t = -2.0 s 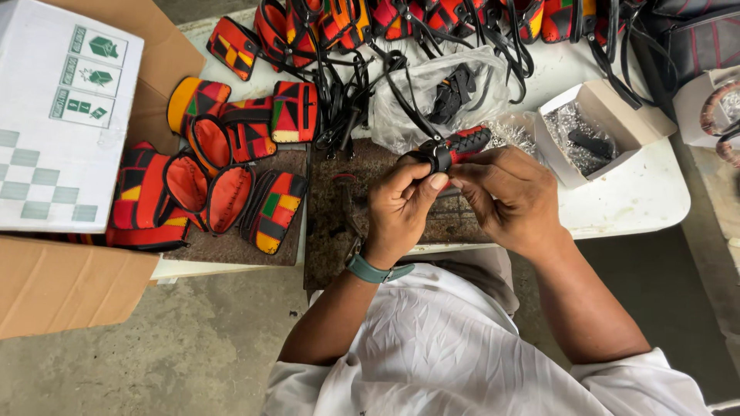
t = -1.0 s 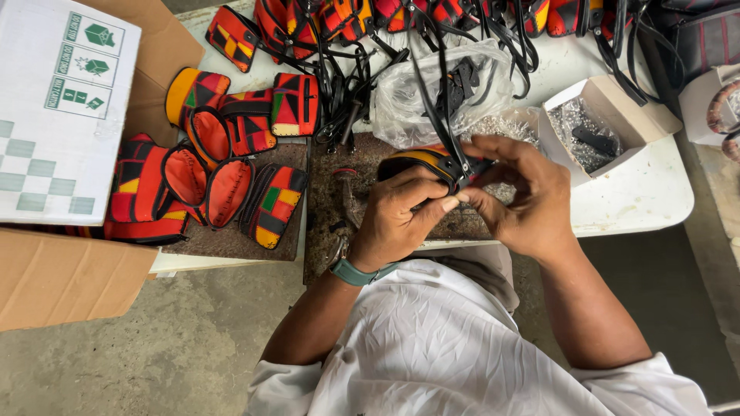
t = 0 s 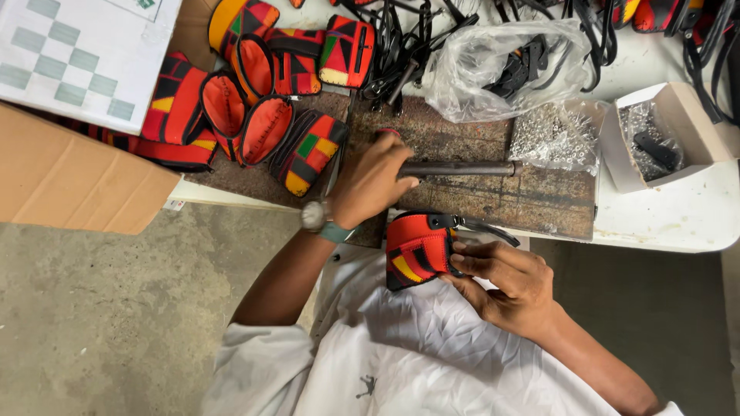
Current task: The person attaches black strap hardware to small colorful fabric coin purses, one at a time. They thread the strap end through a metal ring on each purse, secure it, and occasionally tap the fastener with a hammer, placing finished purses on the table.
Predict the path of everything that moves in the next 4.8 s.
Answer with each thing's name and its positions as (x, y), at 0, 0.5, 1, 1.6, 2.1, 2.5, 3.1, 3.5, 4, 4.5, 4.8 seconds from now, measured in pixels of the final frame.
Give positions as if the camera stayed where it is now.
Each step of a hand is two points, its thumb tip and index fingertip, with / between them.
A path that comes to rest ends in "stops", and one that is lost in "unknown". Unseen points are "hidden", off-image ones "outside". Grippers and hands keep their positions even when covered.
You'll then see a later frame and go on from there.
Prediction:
red patchwork coin purse with black wrist strap: (419, 248) (409, 253) (372, 260) (371, 250) (379, 249) (383, 245) (384, 240) (382, 243) (381, 245) (375, 246) (371, 245)
claw hammer with metal handle: (439, 169) (439, 169) (439, 169) (439, 169) (428, 171) (445, 127) (706, 74) (498, 142) (483, 184) stops
short metal rivet punch: (401, 83) (400, 75) (355, 71) (358, 215) (370, 230) (371, 227) (374, 219) (374, 215) (366, 218) (385, 238) (372, 231)
left hand: (416, 174)/(406, 148) (416, 82)/(395, 87) (357, 60)/(357, 62) (369, 224)/(368, 215) (371, 233)/(373, 217) (375, 229)/(372, 212) (377, 225)/(370, 210) (380, 222)/(375, 210) (378, 224)/(372, 215) (397, 251)/(393, 234) (390, 241)/(386, 222)
right hand: (447, 279)/(457, 262) (435, 280)/(450, 265) (400, 278)/(405, 263) (392, 262)/(389, 251) (438, 177)/(447, 155) (456, 153)/(464, 132) outside (503, 161)/(504, 132) (429, 238)/(423, 218) (347, 212)/(339, 195) (377, 279)/(390, 255)

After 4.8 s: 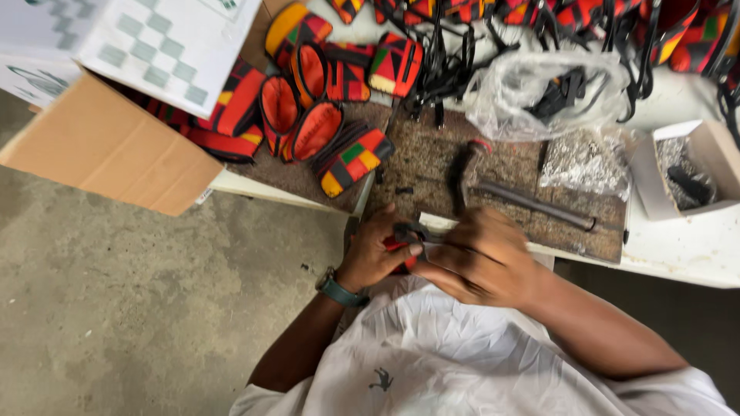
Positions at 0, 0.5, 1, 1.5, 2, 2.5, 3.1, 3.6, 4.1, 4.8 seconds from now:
red patchwork coin purse with black wrist strap: (404, 247) (397, 257) (394, 259) (395, 256) (378, 242) (406, 245) stops
claw hammer with metal handle: (518, 199) (518, 199) (518, 199) (518, 199) (518, 199) (518, 199) (510, 196) (462, 202) (468, 208) (515, 192)
short metal rivet punch: (404, 235) (384, 238) (376, 236) (376, 237) (367, 259) (400, 222) (405, 226) (398, 219) (404, 221) (387, 219)
left hand: (418, 247)/(414, 229) (413, 250)/(408, 240) (400, 245)/(397, 235) (400, 244)/(400, 236) (375, 268)/(376, 259) (409, 232)/(404, 221) (406, 240)/(408, 227) (404, 231)/(407, 223) (408, 231)/(411, 222) (395, 224)/(395, 217)
right hand: (414, 276)/(431, 253) (419, 293)/(422, 266) (410, 286)/(423, 259) (409, 281)/(421, 258) (406, 272)/(404, 253) (401, 276)/(401, 252) (498, 203)/(508, 186) (469, 201)/(467, 181) (486, 198)/(468, 178) (430, 272)/(419, 246)

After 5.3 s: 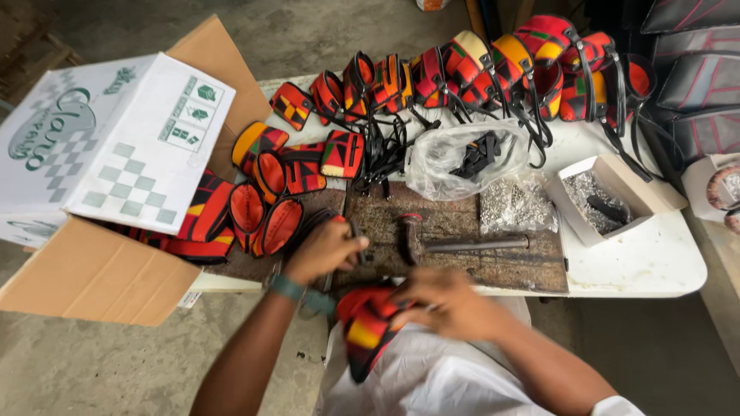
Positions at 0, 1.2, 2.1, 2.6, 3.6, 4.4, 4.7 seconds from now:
red patchwork coin purse with black wrist strap: (370, 326) (420, 197) (421, 228) (409, 140) (426, 82) stops
red and black patchwork coin purse: (342, 155) (342, 155) (342, 155) (342, 155) (347, 155) (415, 185) (419, 212)
left hand: (364, 244)/(356, 252) (403, 214)/(388, 182) (405, 235)/(399, 205) (347, 200)/(321, 167) (344, 174)/(350, 153) (386, 223)/(396, 206) (409, 234)/(374, 196)
right hand: (404, 328)/(401, 306) (507, 174)/(498, 164) (599, 257)/(552, 224) (451, 164)/(458, 148) (491, 160)/(496, 131) (454, 181)/(441, 192) (425, 237)/(437, 229)

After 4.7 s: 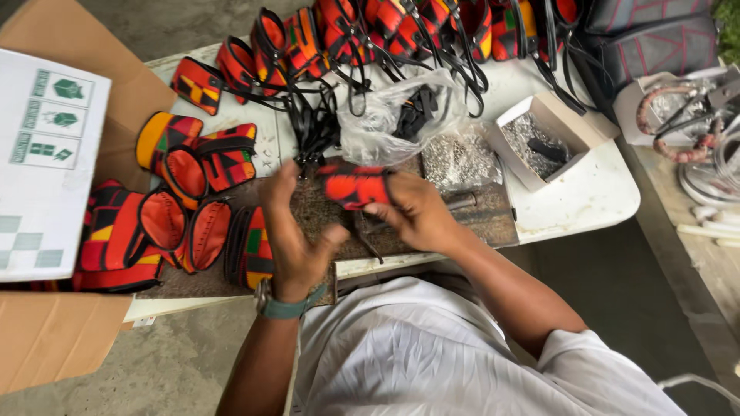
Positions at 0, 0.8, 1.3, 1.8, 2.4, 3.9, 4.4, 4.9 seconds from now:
red and black patchwork coin purse: (356, 187) (371, 201) (367, 185) (373, 186) (362, 189) (348, 212) (349, 209) (343, 212)
left hand: (340, 221)/(295, 185) (376, 181)/(358, 177) (367, 163)/(351, 163) (376, 164)/(359, 157) (372, 183)/(352, 165) (351, 206)/(333, 192) (351, 215)/(337, 197) (343, 219)/(325, 202)
right hand: (366, 214)/(378, 203) (460, 156)/(460, 152) (447, 157)/(441, 151) (397, 168)/(412, 157) (395, 189)/(409, 167) (373, 204)/(386, 183) (369, 210)/(389, 199) (356, 219)/(376, 204)

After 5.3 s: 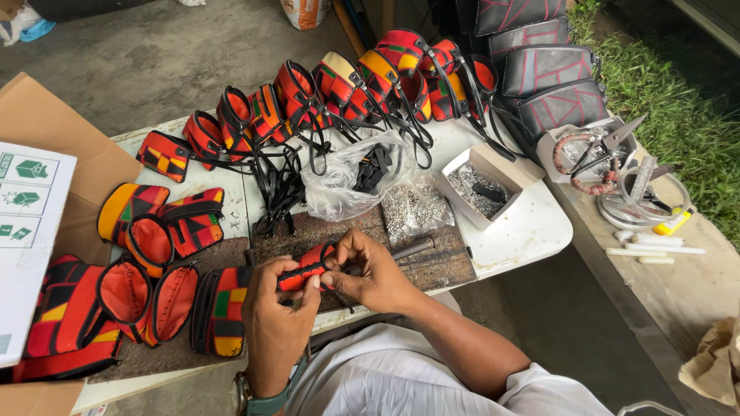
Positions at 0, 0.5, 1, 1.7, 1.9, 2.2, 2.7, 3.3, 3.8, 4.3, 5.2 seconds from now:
red and black patchwork coin purse: (306, 269) (312, 268) (309, 267) (306, 253) (302, 255) (297, 260) (294, 266) (300, 272) (296, 256) stops
left hand: (314, 280)/(294, 262) (324, 282)/(294, 261) (300, 285)/(284, 271) (283, 256)/(263, 242) (289, 254)/(275, 244) (298, 259)/(279, 243) (316, 255)/(299, 240) (331, 252)/(314, 235) (333, 248)/(315, 235) (332, 261)/(314, 244) (332, 268)/(318, 244)
right hand: (325, 281)/(343, 263) (329, 284)/(342, 272) (413, 200)/(414, 199) (409, 212)/(412, 212) (411, 208)/(413, 203) (418, 205)/(414, 197) (335, 246)/(338, 236) (361, 244)/(366, 219) (353, 242)/(360, 226) (345, 252)/(355, 237) (345, 262)/(356, 250)

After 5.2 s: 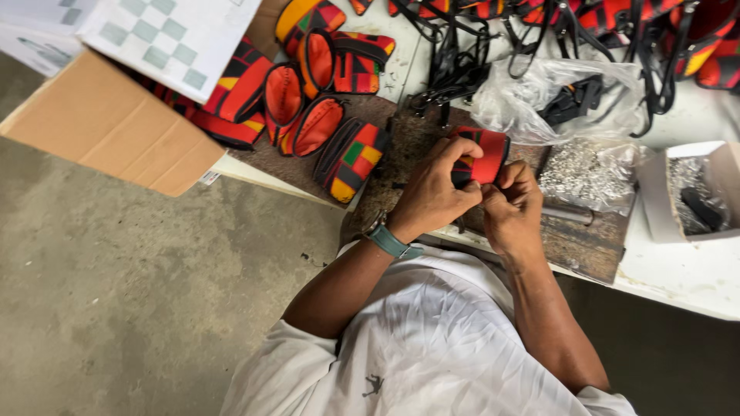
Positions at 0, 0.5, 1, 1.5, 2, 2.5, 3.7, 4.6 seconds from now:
red and black patchwork coin purse: (479, 157) (486, 153) (501, 198) (420, 158) (426, 155) stops
clear plastic bag of black tabs: (558, 102) (558, 102) (558, 102) (558, 102) (558, 102) (590, 89) (595, 94) (595, 94)
black wrist strap with metal ring: hidden hidden hidden hidden (465, 66) (467, 85) (511, 172) (526, 202)
left hand: (473, 184)/(476, 153) (478, 179)/(477, 135) (466, 190)/(479, 178) (415, 134)/(399, 119) (466, 100)/(474, 89) (452, 81)/(449, 78) (522, 135)/(532, 132) (500, 209)/(493, 205)
right hand: (484, 186)/(505, 182) (492, 181)/(507, 176) (512, 200)/(526, 192) (548, 185)/(561, 176) (475, 153)/(488, 115) (520, 150)/(531, 133) (510, 199)/(480, 210) (527, 204)/(518, 194)

